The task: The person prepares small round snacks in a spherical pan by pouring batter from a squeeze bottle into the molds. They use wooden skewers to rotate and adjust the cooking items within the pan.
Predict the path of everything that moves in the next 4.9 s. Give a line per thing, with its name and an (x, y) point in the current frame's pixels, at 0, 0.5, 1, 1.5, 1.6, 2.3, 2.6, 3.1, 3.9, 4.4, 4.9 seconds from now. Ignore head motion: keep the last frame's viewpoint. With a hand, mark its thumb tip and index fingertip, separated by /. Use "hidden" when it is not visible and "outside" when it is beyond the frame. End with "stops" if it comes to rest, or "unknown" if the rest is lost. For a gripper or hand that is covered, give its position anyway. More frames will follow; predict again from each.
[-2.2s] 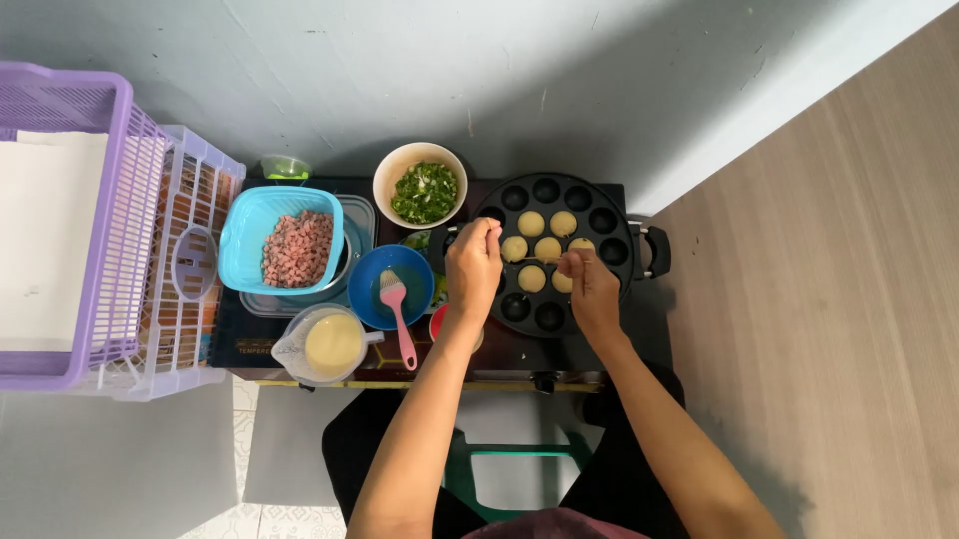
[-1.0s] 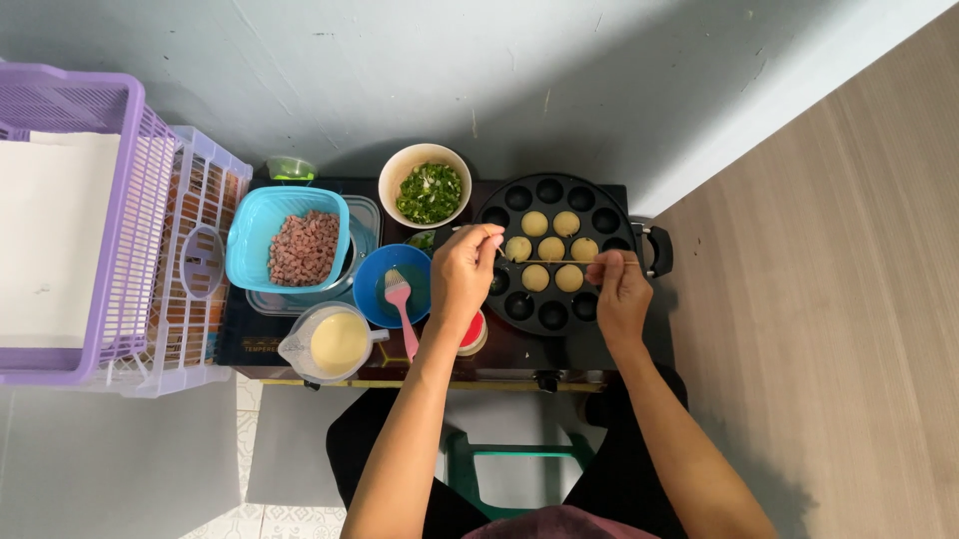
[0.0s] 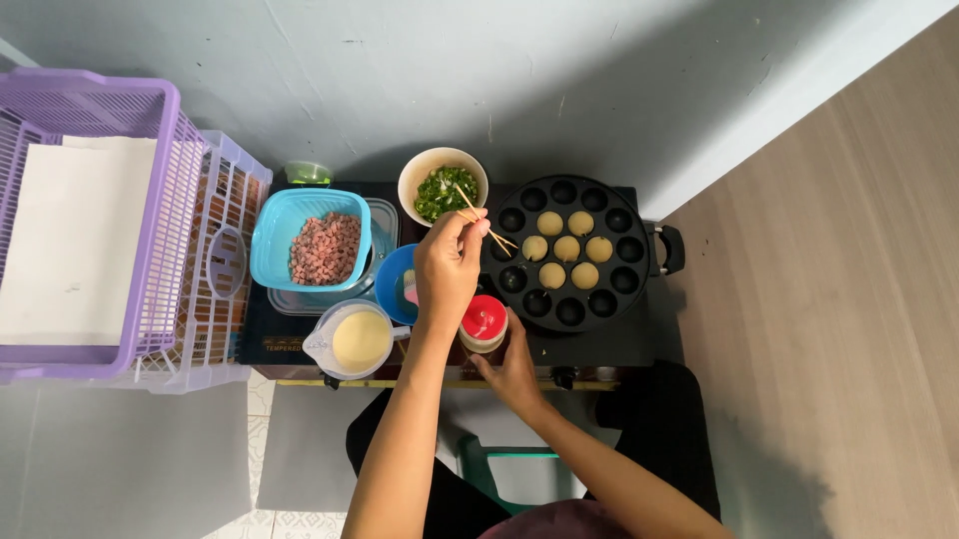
squeeze bottle with red cap: (482, 325) (498, 340) (597, 281) (609, 255) (610, 255) (607, 252) (607, 254) (604, 255) (609, 259) (614, 258) (633, 312)
wooden skewer: (482, 220) (468, 212) (497, 208) (515, 209) (515, 211) (521, 212) (521, 215) (522, 214) (520, 212) (517, 222) (530, 233)
wooden skewer: (491, 231) (482, 225) (508, 216) (521, 217) (522, 219) hidden hidden hidden hidden hidden hidden
left hand: (486, 220)/(485, 218) (470, 211)/(470, 210) (496, 207)/(496, 205) (517, 207)/(518, 208) (519, 209)/(520, 211) (524, 208)/(524, 211) (525, 214)/(525, 218) (526, 212)/(525, 215) (524, 212)/(524, 217) (518, 221)/(519, 227) (533, 237)/(532, 240)
right hand: (473, 359)/(507, 310) (476, 368)/(509, 322) (605, 321)/(613, 259) (612, 282)/(610, 230) (613, 282)/(609, 230) (612, 280)/(600, 228) (612, 279)/(599, 229) (605, 285)/(601, 231) (609, 290)/(607, 234) (605, 288)/(621, 225) (607, 344)/(637, 281)

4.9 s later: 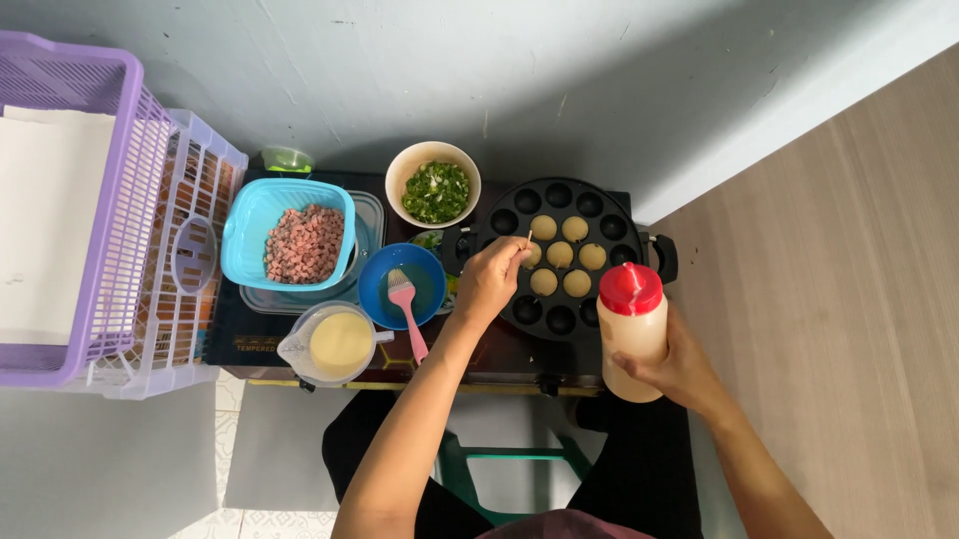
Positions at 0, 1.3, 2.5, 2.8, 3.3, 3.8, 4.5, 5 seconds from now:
squeeze bottle with red cap: (632, 332) (635, 346) (637, 341) (634, 340) (628, 333) (623, 319) (633, 318) (622, 314)
wooden skewer: (527, 244) (542, 250) (543, 253) (552, 242) (560, 247) (555, 249) (574, 246) (511, 248)
left hand: (530, 248)/(530, 251) (546, 253)/(542, 258) (547, 255)/(542, 263) (554, 248)/(550, 256) (561, 257)/(555, 265) (557, 254)/(553, 263) (568, 258)/(565, 263) (514, 245)/(514, 251)
right hand: (604, 365)/(637, 299) (617, 377)/(642, 308) (621, 374)/(643, 306) (620, 375)/(642, 306) (620, 369)/(633, 302) (619, 350)/(624, 289) (620, 351)/(638, 286) (617, 344)/(624, 287)

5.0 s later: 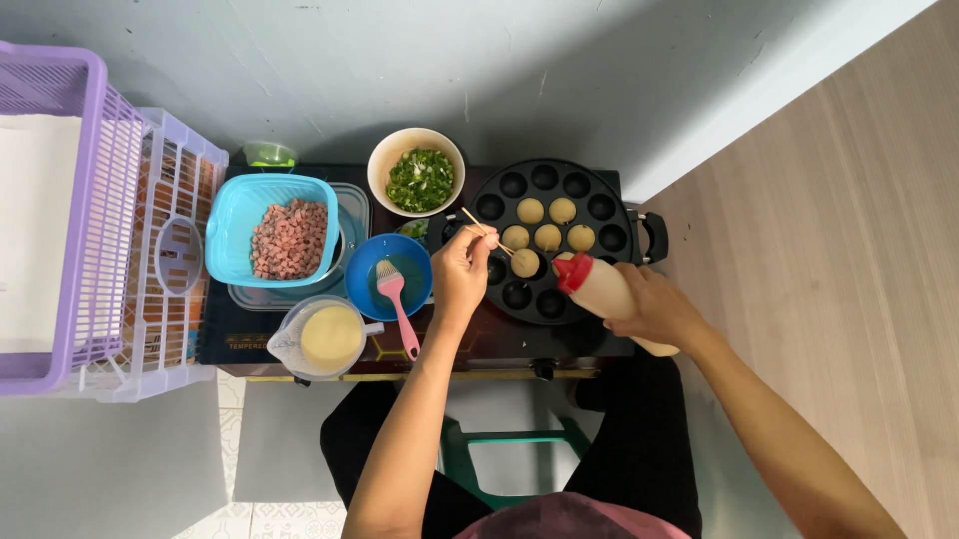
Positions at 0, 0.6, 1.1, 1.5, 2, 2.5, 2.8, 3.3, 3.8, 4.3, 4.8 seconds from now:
squeeze bottle with red cap: (610, 296) (602, 297) (617, 299) (614, 300) (616, 299) (611, 302) (607, 296) (609, 293) (615, 299) (502, 350) (458, 331)
wooden skewer: (491, 235) (507, 240) (530, 240) (533, 250) (530, 250) (523, 245) (525, 245) (531, 254) (537, 261) (486, 225) (491, 235)
left hand: (494, 232)/(495, 238) (513, 240)/(512, 244) (535, 247)/(533, 252) (539, 254)/(536, 257) (535, 248)/(532, 252) (529, 244)/(527, 247) (529, 248)/(527, 250) (538, 259)/(536, 262) (541, 264)/(538, 265) (488, 221)/(486, 225) (494, 232)/(493, 234)
right hand: (605, 327)/(612, 269) (601, 324)/(604, 272) (601, 329)/(617, 265) (601, 331)/(615, 267) (604, 332)/(616, 267) (607, 335)/(614, 276) (611, 327)/(612, 273) (608, 322)/(612, 270) (602, 325)/(615, 265) (494, 380)/(505, 329) (438, 347)/(451, 285)

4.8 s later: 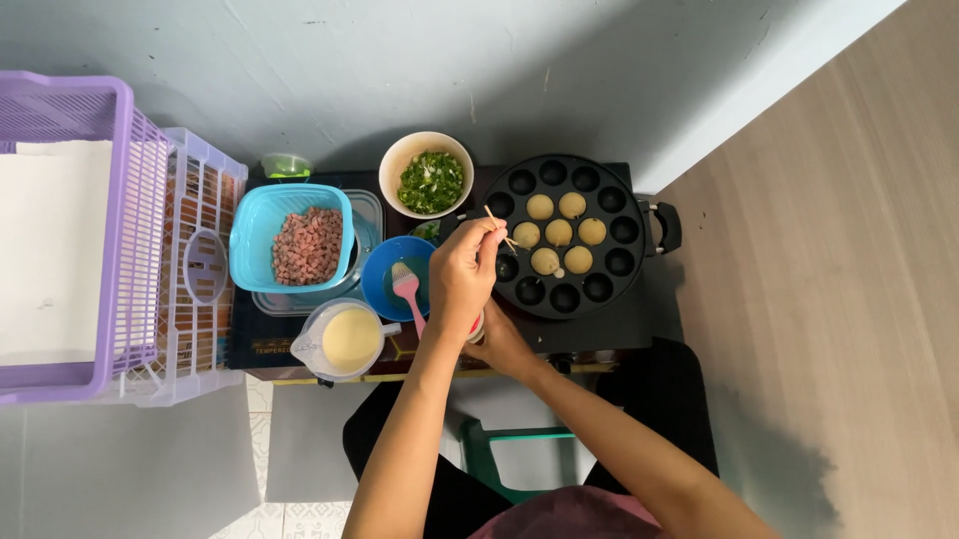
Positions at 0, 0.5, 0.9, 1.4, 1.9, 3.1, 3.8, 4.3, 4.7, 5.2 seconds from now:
wooden skewer: (501, 231) (562, 248) (527, 242) (539, 253) (537, 246) hidden hidden hidden hidden (537, 256)
wooden skewer: (506, 238) (583, 245) (647, 242) (627, 241) (626, 239) (604, 240) (603, 251) (607, 283) (631, 286) (591, 288)
left hand: (503, 228)/(503, 230) (558, 250)/(564, 257) (527, 227)/(527, 226) (541, 238)/(542, 240) (535, 236)/(535, 235) (547, 249)/(548, 246) (542, 244)/(541, 241) (537, 254)/(537, 249) stops
right hand: (454, 344)/(465, 283) (563, 249)/(573, 251) (674, 227)/(657, 239) (657, 221)/(643, 232) (657, 215)/(645, 229) (622, 223)/(612, 234) (623, 237)/(615, 248) (629, 288)/(614, 286) (648, 287)/(632, 286) (608, 299)/(595, 294)

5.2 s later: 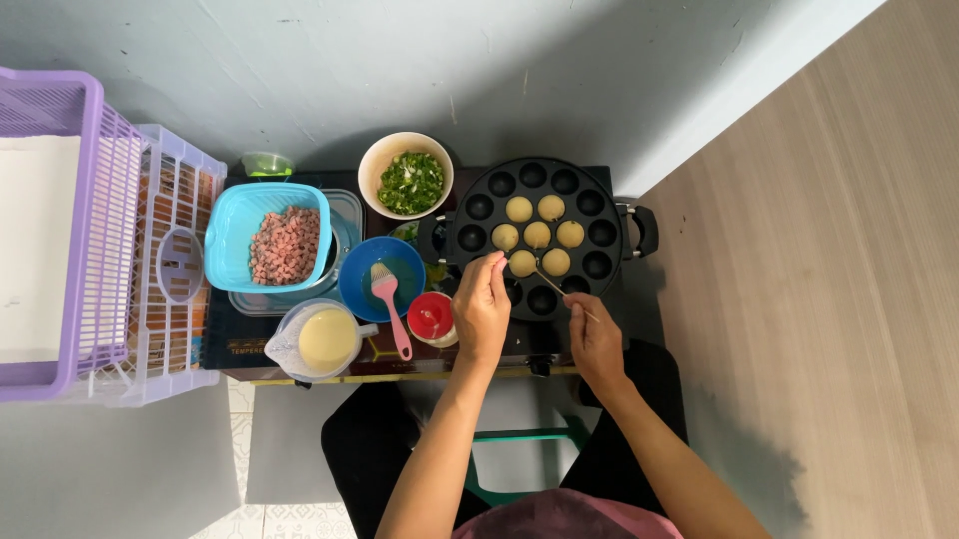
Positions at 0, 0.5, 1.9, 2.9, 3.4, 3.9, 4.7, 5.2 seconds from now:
wooden skewer: (506, 262) (505, 268) (505, 259) (509, 263) hidden hidden (552, 271) (429, 312)
wooden skewer: (562, 293) (561, 296) (561, 302) (604, 278) (601, 213) (602, 208) (568, 264) (442, 346)
left hand: (502, 259)/(502, 254) (501, 264)/(501, 259) (500, 252)/(500, 246) (500, 262)/(502, 256) (507, 226)/(509, 222) (509, 222)/(511, 220) (562, 264)/(565, 264) (442, 327)/(447, 326)
right hand: (578, 305)/(566, 300) (576, 309)/(564, 302) (575, 322)/(566, 316) (623, 284)/(604, 281) (619, 209)/(606, 213) (622, 207)/(608, 211) (566, 238)/(565, 254) (523, 313)/(503, 333)

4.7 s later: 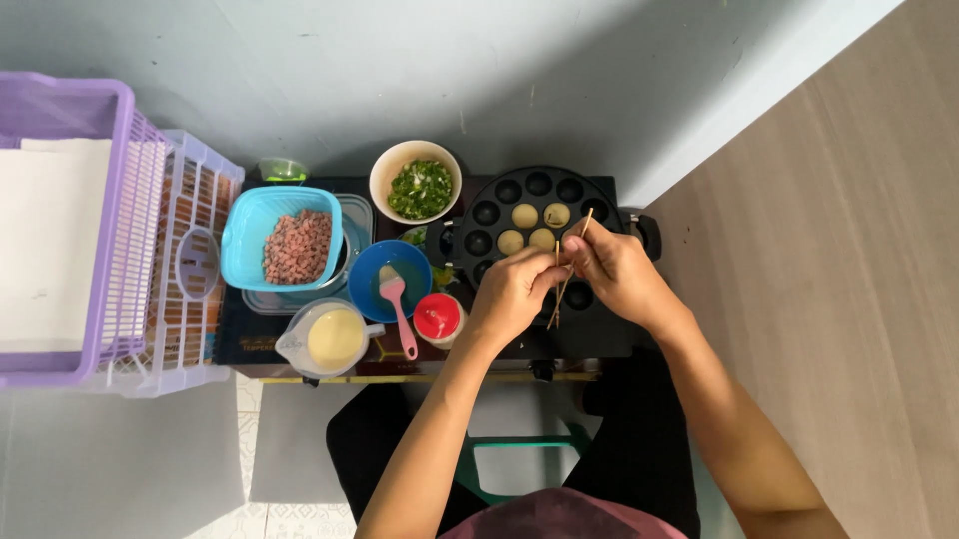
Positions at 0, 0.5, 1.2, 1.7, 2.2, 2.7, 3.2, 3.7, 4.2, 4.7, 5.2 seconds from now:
squeeze bottle with red cap: (441, 320) (441, 320) (442, 325) (505, 384) (715, 292) (730, 248) (736, 248) (725, 208) (733, 211) (726, 204) (719, 198)
wooden skewer: (557, 273) (438, 307) (324, 276) (390, 218) (562, 158) (602, 138) (597, 148) (560, 159) (595, 158) (585, 155) (561, 153)
wooden skewer: (572, 265) (450, 340) (348, 302) (409, 249) (554, 190) hidden hidden hidden hidden hidden hidden
left hand: (567, 265)/(570, 266) (450, 321)/(454, 321) (336, 287)/(339, 279) (395, 225)/(402, 227) (566, 163)/(561, 164) (592, 155)/(586, 158) (585, 165)/(583, 173) (559, 167)/(553, 169) (584, 172)/(577, 175) (579, 171)/(570, 174) (560, 157)/(557, 160)
right hand: (571, 241)/(570, 256) (529, 315)/(508, 335) (458, 306)/(434, 320) (515, 365)/(488, 373) (742, 283)/(708, 287) (755, 252)/(719, 256) (758, 254)/(726, 258) (752, 209)/(715, 217) (762, 210)/(720, 219) (754, 205)/(715, 213) (748, 193)/(709, 202)

